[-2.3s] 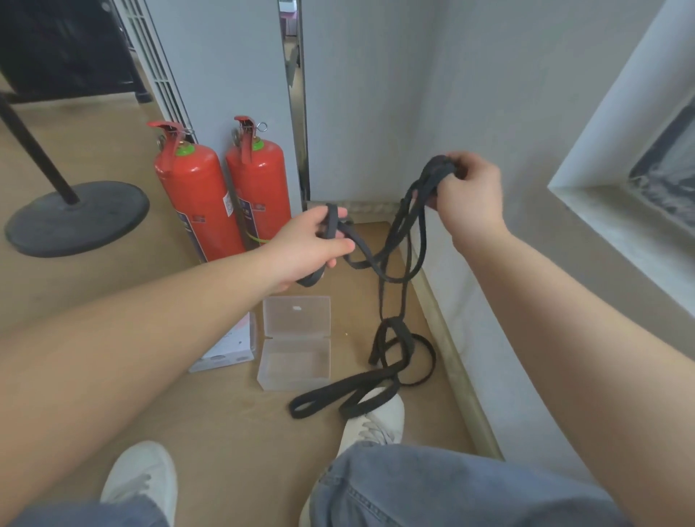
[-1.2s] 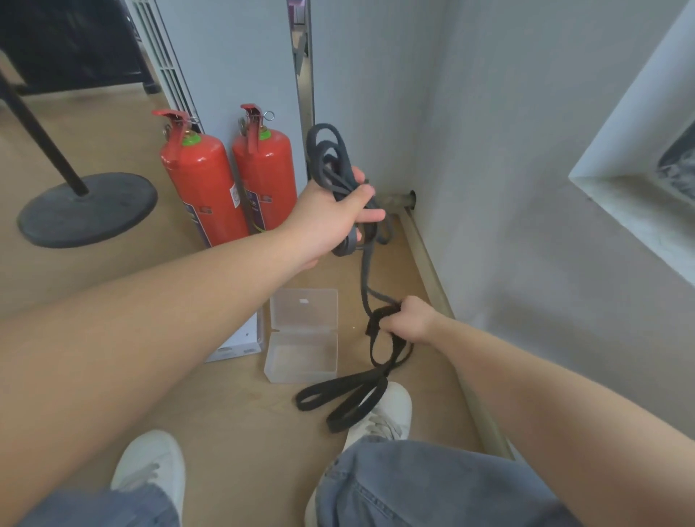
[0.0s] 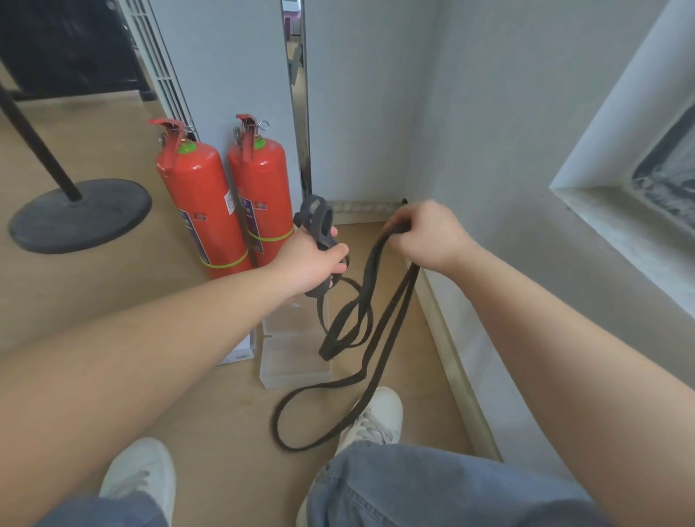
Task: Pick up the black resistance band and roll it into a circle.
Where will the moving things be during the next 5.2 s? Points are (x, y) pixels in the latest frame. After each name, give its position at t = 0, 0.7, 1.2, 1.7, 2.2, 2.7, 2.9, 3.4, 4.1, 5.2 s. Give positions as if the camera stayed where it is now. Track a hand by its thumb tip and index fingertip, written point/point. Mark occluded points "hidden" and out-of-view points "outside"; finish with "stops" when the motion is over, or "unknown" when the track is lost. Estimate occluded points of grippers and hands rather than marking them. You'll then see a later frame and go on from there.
black resistance band: (365, 293) (323, 255) (341, 264) (340, 292) (313, 305) (323, 309) (332, 310) (356, 286) (371, 305) (362, 305)
left hand: (344, 242)/(340, 228) (348, 235)/(343, 223) (353, 237)/(349, 220) (341, 248)/(341, 237) (305, 252)/(305, 247) (302, 261)/(302, 253) (312, 263)/(315, 247) (364, 266)/(364, 249) (325, 210)/(343, 206) (318, 239)/(315, 233)
right hand: (398, 234)/(383, 232) (461, 163)/(476, 121) (421, 246)/(422, 207) (370, 319)/(360, 311) (334, 369)/(320, 358) (364, 337)/(358, 316) (400, 316)/(401, 308) (363, 241)/(347, 205) (396, 283)/(380, 251) (322, 241)/(325, 230)

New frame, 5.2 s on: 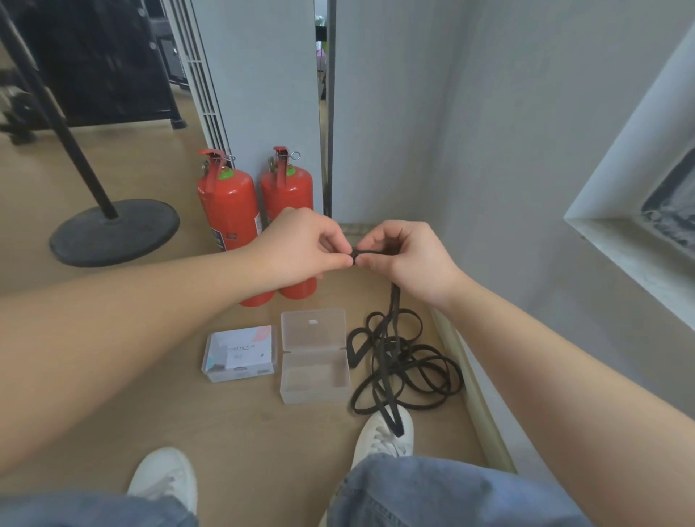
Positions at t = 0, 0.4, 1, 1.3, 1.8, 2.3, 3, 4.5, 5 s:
black resistance band: (393, 321) (377, 327) (380, 328) (383, 327) (377, 332) (367, 329) (377, 334) (388, 333) (386, 331)
left hand: (353, 259)/(351, 254) (351, 263)/(353, 246) (347, 264)/(348, 244) (347, 257)/(345, 240) (338, 283)/(349, 251) (339, 247)/(340, 233) (344, 279)/(344, 284) (358, 243)/(357, 246) (350, 257)/(349, 258)
right hand: (356, 261)/(361, 251) (353, 266)/(359, 260) (353, 260)/(355, 254) (352, 260)/(352, 248) (344, 276)/(337, 268) (345, 256)/(346, 241) (346, 276)/(336, 263) (356, 254)/(360, 231) (360, 263)/(347, 238)

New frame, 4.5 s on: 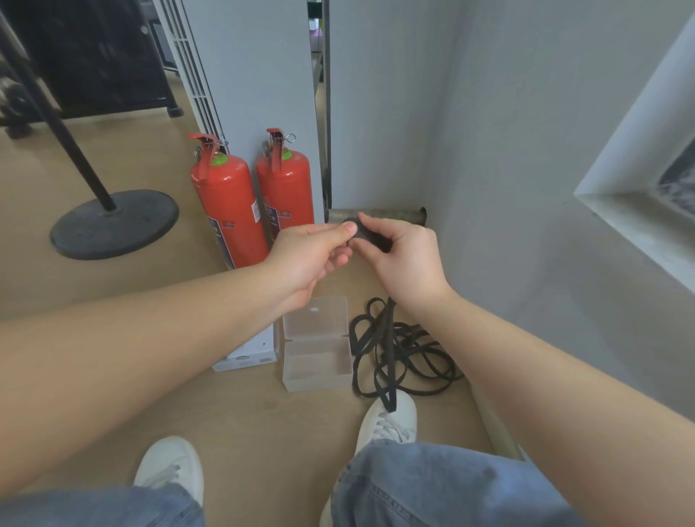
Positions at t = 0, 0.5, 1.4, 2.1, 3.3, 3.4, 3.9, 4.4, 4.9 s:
black resistance band: (388, 319) (386, 317) (382, 321) (374, 310) (358, 306) (365, 307) (358, 304) (369, 308) (368, 308)
left hand: (355, 226)/(354, 229) (346, 241)/(346, 242) (339, 257)/(340, 245) (348, 253)/(344, 244) (339, 241)/(343, 236) (341, 248)/(344, 241) (339, 244)/(340, 236) (343, 256)/(340, 247) (343, 255)/(344, 246)
right hand: (353, 237)/(357, 213) (357, 247)/(343, 221) (346, 257)/(339, 243) (350, 251)/(354, 237) (350, 244)/(351, 229) (351, 246)/(352, 234) (351, 238)/(352, 224) (350, 258)/(339, 238) (351, 253)/(347, 239)

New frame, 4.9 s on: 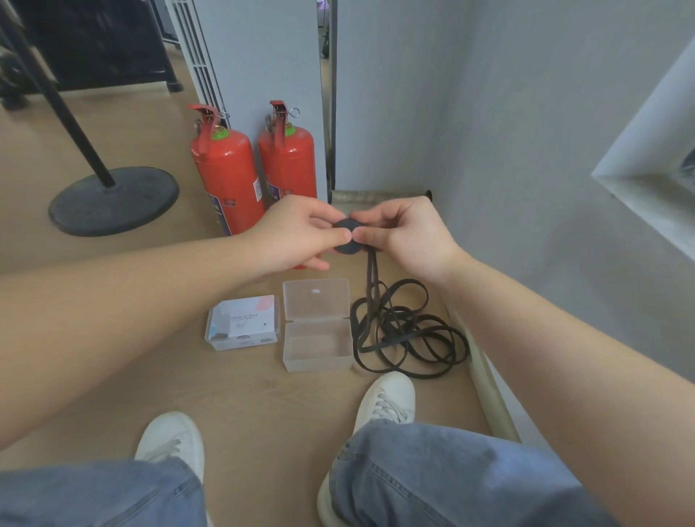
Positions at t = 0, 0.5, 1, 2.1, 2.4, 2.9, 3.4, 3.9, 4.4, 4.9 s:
black resistance band: (372, 288) (364, 285) (370, 288) (378, 293) (373, 296) (375, 297) (371, 296) (376, 293) (379, 291) (387, 291)
left hand: (349, 233)/(349, 224) (344, 227)/(343, 223) (349, 235)/(348, 227) (349, 247)/(350, 239) (350, 253)/(349, 245) (349, 253)/(350, 242) (341, 252)/(341, 251) (344, 249)/(347, 244) (343, 240)/(347, 240) (345, 249)/(346, 242)
right hand: (356, 231)/(353, 216) (357, 233)/(358, 217) (358, 233)/(360, 217) (358, 246)/(353, 239) (351, 251)/(347, 246) (356, 259)/(356, 258) (359, 257)/(355, 248) (361, 258)/(355, 245) (360, 243)/(358, 233) (359, 249)/(354, 235)

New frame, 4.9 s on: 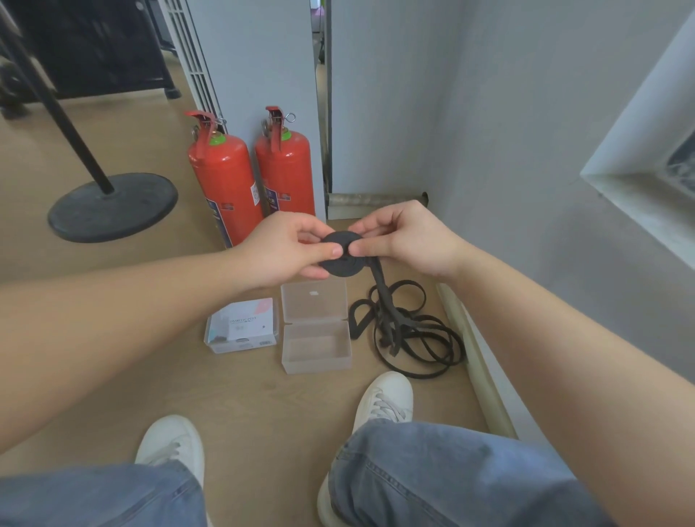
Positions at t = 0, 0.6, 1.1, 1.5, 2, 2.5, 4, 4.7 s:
black resistance band: (382, 291) (377, 284) (393, 266) (398, 282) (386, 286) (399, 289) (397, 285) (403, 286)
left hand: (340, 251)/(341, 243) (342, 232)/(343, 231) (343, 196)/(348, 194) (360, 224)/(362, 214) (341, 228)/(348, 225) (357, 221)/(367, 223) (346, 221)/(359, 222) (363, 230)/(371, 229)
right hand: (354, 250)/(349, 236) (354, 235)/(349, 224) (367, 198)/(367, 180) (378, 235)/(378, 211) (376, 234)/(380, 215) (384, 235)/(387, 219) (389, 241)/(395, 231) (393, 241)/(400, 234)

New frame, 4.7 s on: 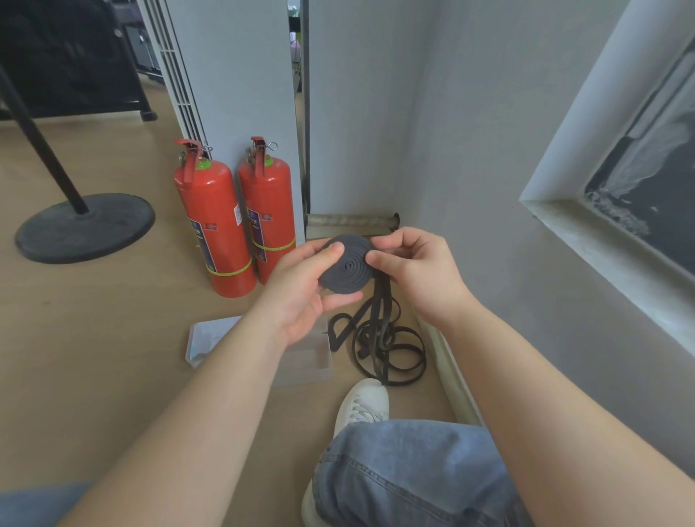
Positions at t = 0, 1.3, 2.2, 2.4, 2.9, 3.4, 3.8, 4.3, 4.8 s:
black resistance band: (378, 293) (369, 291) (369, 291) (363, 289) (364, 288) (366, 288) (367, 293) stops
right hand: (369, 256)/(374, 250) (367, 262)/(371, 254) (367, 268)/(366, 253) (366, 268)/(362, 255) (368, 256)/(363, 254) (368, 260)/(361, 254) (364, 257)/(360, 248) (366, 265)/(366, 252) (370, 258)/(374, 253)

